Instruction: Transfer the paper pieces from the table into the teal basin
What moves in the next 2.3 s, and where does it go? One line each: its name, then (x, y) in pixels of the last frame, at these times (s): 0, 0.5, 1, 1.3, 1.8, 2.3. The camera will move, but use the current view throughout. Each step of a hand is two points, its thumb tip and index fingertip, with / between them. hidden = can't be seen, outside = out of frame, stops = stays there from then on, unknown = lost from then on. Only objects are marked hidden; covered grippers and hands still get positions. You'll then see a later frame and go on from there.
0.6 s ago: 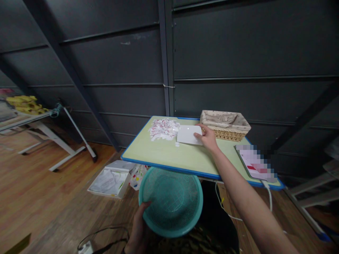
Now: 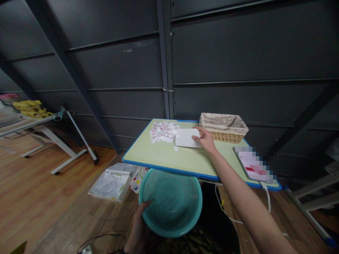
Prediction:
white scraper card: (188, 138) (188, 136) (187, 138) (188, 137) (187, 143) (183, 147)
small white paper piece: (176, 149) (176, 149) (176, 149) (176, 149) (174, 152) (173, 157)
right hand: (193, 137)/(192, 130) (194, 135)/(193, 128) (192, 137)/(191, 131) (193, 137)/(193, 130) (192, 141)/(194, 136) (187, 145)/(191, 143)

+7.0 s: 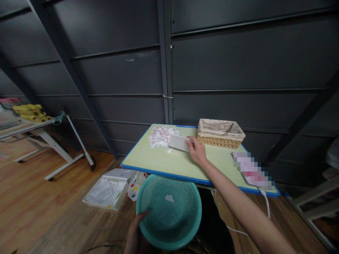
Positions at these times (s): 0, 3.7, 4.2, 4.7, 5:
white scraper card: (180, 143) (179, 148) (185, 148) (182, 148) (182, 145)
small white paper piece: (169, 151) (167, 156) (168, 161) stops

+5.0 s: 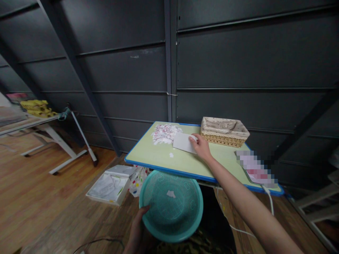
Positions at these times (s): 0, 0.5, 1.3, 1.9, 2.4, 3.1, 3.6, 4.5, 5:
teal plastic basin: (171, 205) (170, 203) (167, 200) (167, 198) (167, 199) stops
white scraper card: (185, 143) (186, 144) (184, 147) (179, 159) (191, 138) (190, 145) (190, 142) (191, 142) (187, 142)
small white paper piece: (171, 155) (171, 155) (171, 155) (172, 170) (173, 183) stops
left hand: (154, 203)/(149, 195) (154, 205)/(147, 190) (148, 202)/(151, 196) (148, 200)/(151, 192) (148, 200)/(152, 195) (149, 201)/(150, 195) stops
right hand: (191, 138)/(189, 137) (191, 138)/(190, 139) (188, 140)/(189, 141) (183, 155)/(188, 153) (198, 134)/(198, 134) (196, 138)/(194, 137) (196, 137)/(194, 136) (197, 136)/(197, 136) (193, 137)/(193, 136)

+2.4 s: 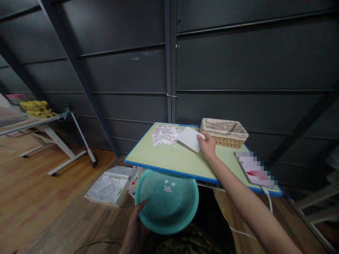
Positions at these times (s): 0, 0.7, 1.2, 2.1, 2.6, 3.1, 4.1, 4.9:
white scraper card: (191, 139) (190, 146) (190, 143) (190, 143) (187, 143) (187, 146) (186, 140) (188, 142)
right hand: (198, 135)/(198, 135) (195, 139)/(194, 138) (196, 138)/(194, 137) (197, 137)/(196, 137) (193, 138)/(193, 137) stops

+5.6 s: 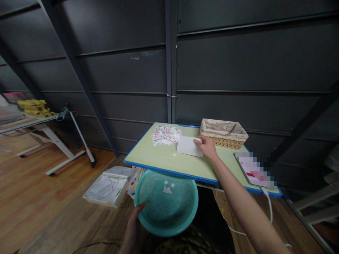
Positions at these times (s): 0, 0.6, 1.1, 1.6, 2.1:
white scraper card: (190, 146) (183, 151) (180, 152) (188, 141) (180, 148)
small white paper piece: (174, 155) (170, 158) (167, 161) (163, 186) (163, 187)
right hand: (195, 140)/(194, 141) (188, 146)/(189, 146) (184, 148)/(186, 148) (195, 136)/(195, 137) (185, 145)/(185, 144)

